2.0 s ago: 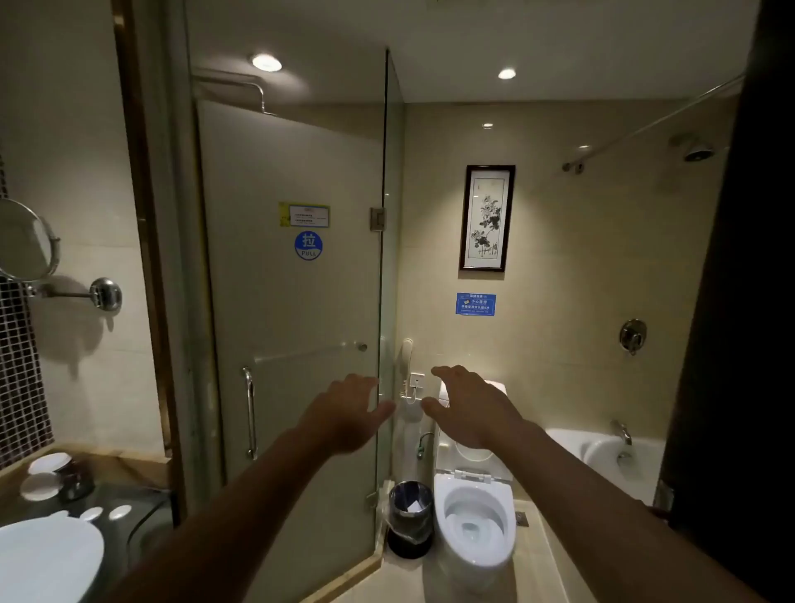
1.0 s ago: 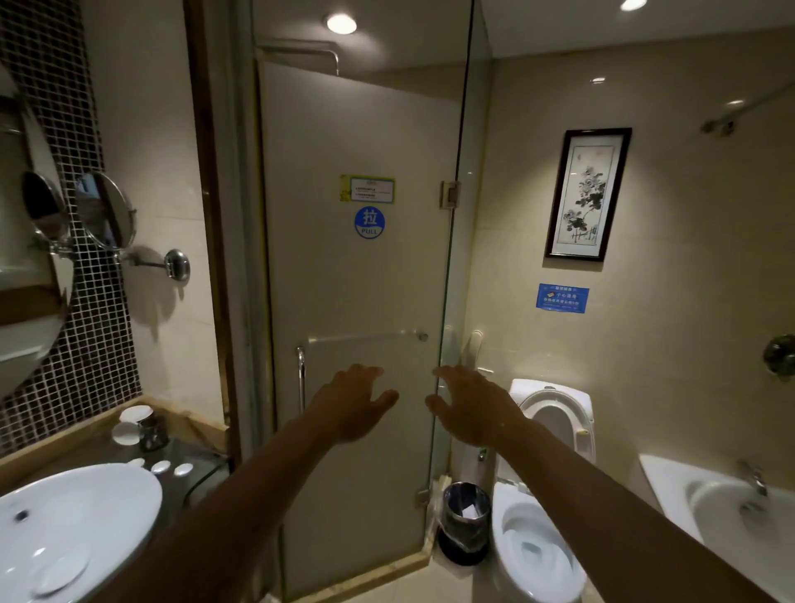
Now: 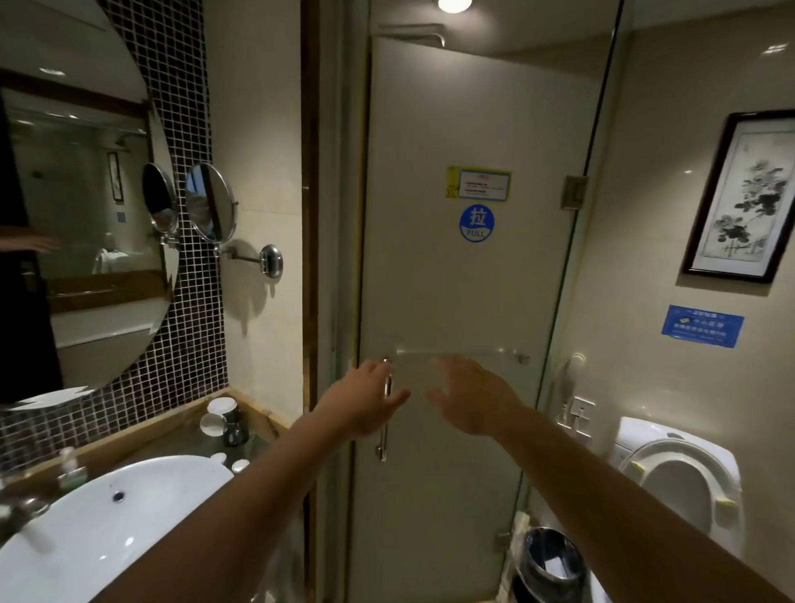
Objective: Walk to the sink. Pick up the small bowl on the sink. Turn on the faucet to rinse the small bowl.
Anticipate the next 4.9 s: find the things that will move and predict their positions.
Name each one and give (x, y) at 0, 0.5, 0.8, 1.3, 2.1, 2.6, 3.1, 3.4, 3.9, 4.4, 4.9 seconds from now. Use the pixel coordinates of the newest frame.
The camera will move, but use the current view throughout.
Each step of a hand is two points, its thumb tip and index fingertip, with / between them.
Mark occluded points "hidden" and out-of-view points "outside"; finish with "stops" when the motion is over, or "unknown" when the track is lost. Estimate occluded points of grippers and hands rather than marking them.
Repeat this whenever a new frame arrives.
small white shell-shaped bowl: (146, 563) (146, 563) (146, 563) (146, 563) (146, 563) (146, 563) (146, 563) (146, 563) (146, 563) (138, 552) (113, 502)
left hand: (410, 387)/(396, 364) (321, 364)/(306, 348) (278, 368)/(259, 354) (225, 373)/(207, 361) (142, 376)/(129, 367) (122, 406)/(114, 407) (107, 459)/(93, 458) (103, 496)/(93, 496) (116, 562)/(114, 570) (115, 548)/(110, 555) (88, 507)/(88, 508)
right hand: (426, 385)/(433, 353) (334, 372)/(339, 346) (304, 374)/(303, 351) (242, 380)/(241, 365) (156, 387)/(157, 369) (127, 418)/(125, 410) (125, 471)/(116, 464) (130, 497)/(126, 493) (146, 532)/(141, 541) (154, 520)/(146, 534) (129, 485)/(124, 485)

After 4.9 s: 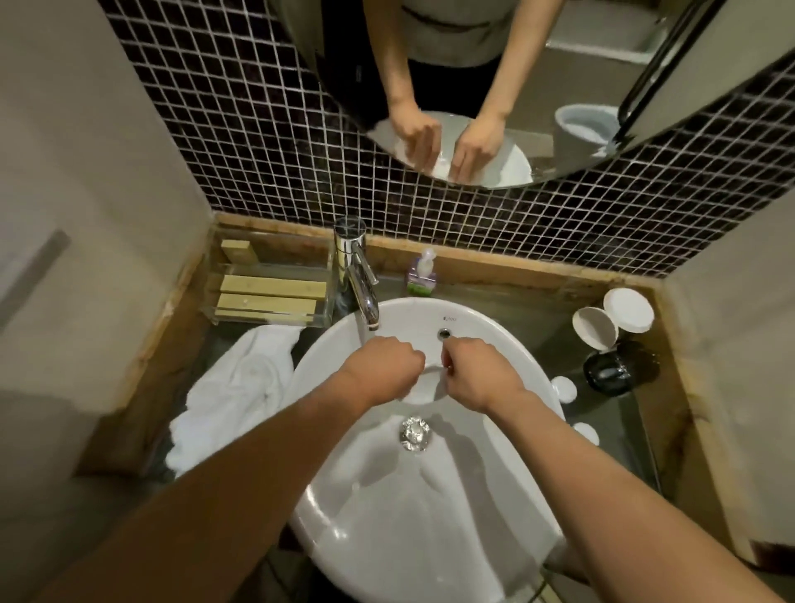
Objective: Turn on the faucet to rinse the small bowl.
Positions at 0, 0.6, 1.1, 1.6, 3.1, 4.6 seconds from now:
small white shell-shaped bowl: (426, 384) (356, 371) (316, 372) (321, 367) (351, 373) (373, 384)
crumpled white hand towel: (236, 392) (236, 392) (236, 413) (239, 410) (241, 410) (250, 417)
left hand: (402, 369)/(403, 365) (337, 342)/(328, 343) (267, 387)/(254, 357) (256, 364)/(259, 350) (329, 369)/(334, 360) (371, 385)/(363, 364)
right hand: (452, 375)/(448, 366) (371, 342)/(374, 339) (329, 338)/(338, 334) (343, 333)/(347, 332) (379, 347)/(369, 353) (394, 359)/(384, 366)

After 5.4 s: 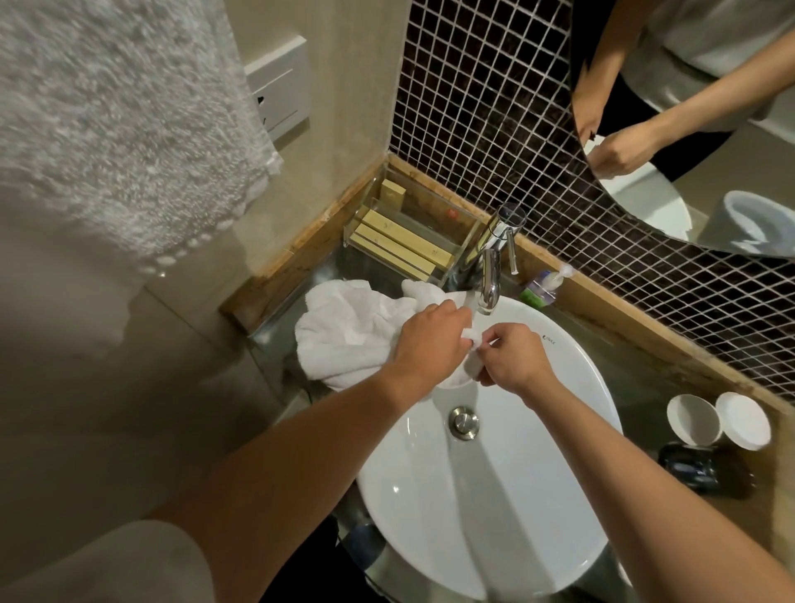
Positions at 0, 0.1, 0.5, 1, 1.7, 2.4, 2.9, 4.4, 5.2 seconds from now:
small white shell-shaped bowl: (462, 363) (465, 362) (460, 349) (471, 345) (457, 356) (455, 365) (472, 369) (425, 329) (421, 307)
crumpled white hand towel: (360, 331) (360, 330) (354, 330) (363, 336) (348, 334) (355, 330) (362, 336) (331, 325) (333, 310)
left hand: (472, 330)/(467, 315) (471, 336)/(471, 322) (449, 336)/(450, 319) (468, 337)/(471, 331) (437, 336)/(436, 326) (466, 325)/(460, 308) (467, 363)/(466, 350) (371, 382)/(388, 313) (360, 312)/(373, 292)
right hand: (489, 348)/(481, 353) (492, 352)/(482, 354) (493, 341)/(481, 343) (493, 336)/(483, 341) (495, 356)/(485, 356) (493, 355)/(481, 359) (502, 361)/(492, 365) (462, 313)/(454, 314) (456, 300)/(447, 300)

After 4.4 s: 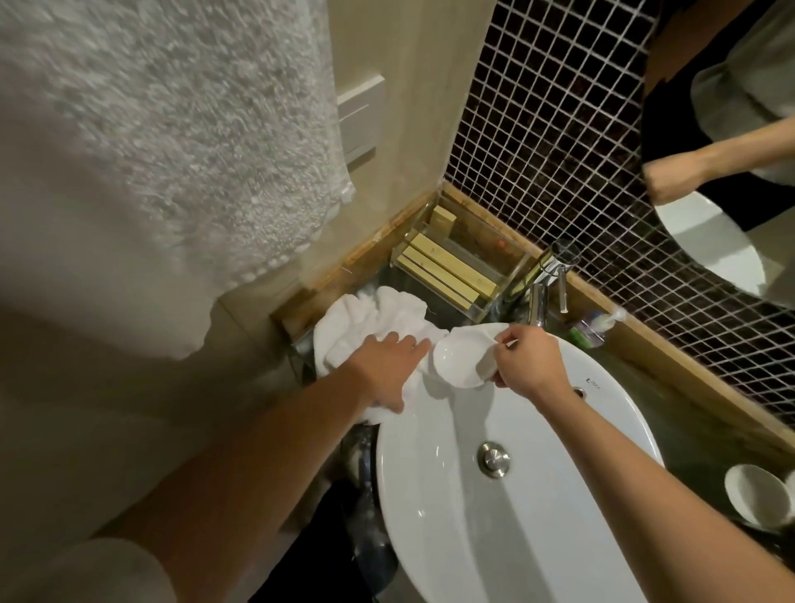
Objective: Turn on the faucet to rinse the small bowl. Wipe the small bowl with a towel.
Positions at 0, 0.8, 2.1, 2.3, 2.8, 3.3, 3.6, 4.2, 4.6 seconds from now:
small white shell-shaped bowl: (465, 358) (462, 335) (514, 348) (581, 366) (717, 462) (693, 427) (681, 431) (670, 432) (670, 430)
crumpled white hand towel: (370, 342) (373, 327) (375, 320) stops
left hand: (404, 404)/(428, 337) (401, 333)/(414, 314) (481, 326)/(483, 325) (549, 339)/(551, 343) (687, 423)/(675, 435) (674, 402)/(669, 413) (663, 406)/(652, 413) (657, 405)/(646, 404) (661, 405)/(650, 399)
right hand: (504, 346)/(496, 346) (499, 332)/(490, 331) (555, 352)/(549, 345) (629, 378)/(622, 371) (763, 492)/(759, 479) (722, 446)/(733, 435) (711, 447)/(708, 441) (700, 449)/(705, 439) (697, 442)/(702, 438)

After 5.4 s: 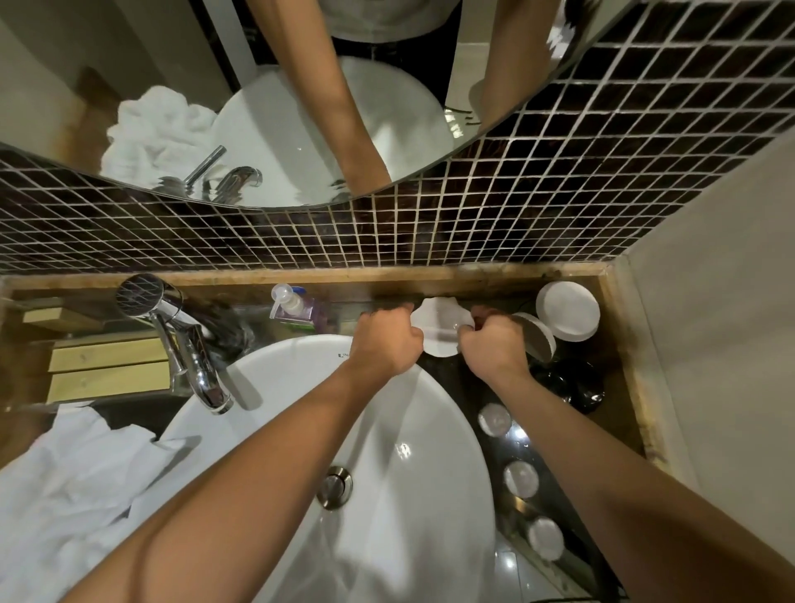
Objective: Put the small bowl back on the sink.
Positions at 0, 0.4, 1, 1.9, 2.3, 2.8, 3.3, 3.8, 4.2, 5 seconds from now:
small round white soap: (494, 419) (494, 419) hidden hidden (437, 328) (435, 326) (436, 325) (426, 327) stops
small round white soap: (520, 479) (520, 479) (524, 479) (504, 426) (460, 344) (447, 328) stops
left hand: (411, 323)/(411, 306) (461, 361)/(455, 335) (510, 439)/(527, 411) (484, 400)/(491, 380) (433, 344)/(442, 304) (433, 331)/(441, 316) (439, 339)/(443, 316) (476, 417)/(476, 374) (511, 512)/(507, 468) (503, 509)/(497, 469)
right hand: (462, 322)/(472, 309) (486, 374)/(488, 359) (527, 486)/(532, 449) (498, 439)/(509, 411) (455, 356)/(458, 325) (446, 329)/(445, 318) (448, 337)/(450, 321) (479, 415)/(494, 381) (539, 546)/(552, 511) (545, 558)/(540, 524)

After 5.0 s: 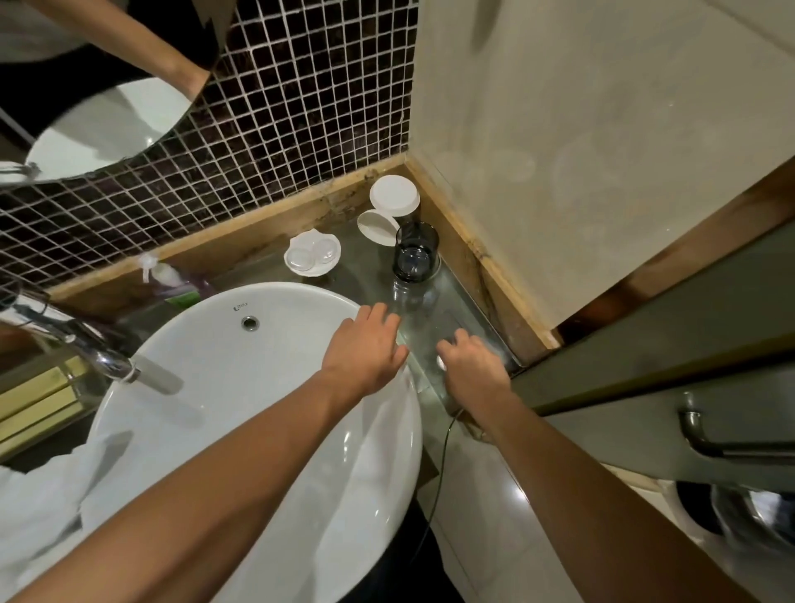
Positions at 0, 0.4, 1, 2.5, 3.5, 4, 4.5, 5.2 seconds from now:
small round white soap: (443, 362) (409, 304) (306, 250) stops
left hand: (403, 342)/(391, 323) (380, 320)/(368, 301) (291, 270)/(280, 261) (300, 261)/(286, 232) (307, 260)/(295, 242) (280, 242)/(297, 247) (279, 235)/(292, 244) (303, 264)/(292, 238)
right hand: (455, 371)/(444, 352) (419, 328)/(407, 314) (321, 265)/(305, 252) (325, 262)/(302, 239) (321, 245)/(313, 241) (324, 210)/(317, 234) (322, 212)/(315, 233) (320, 229)/(320, 220)

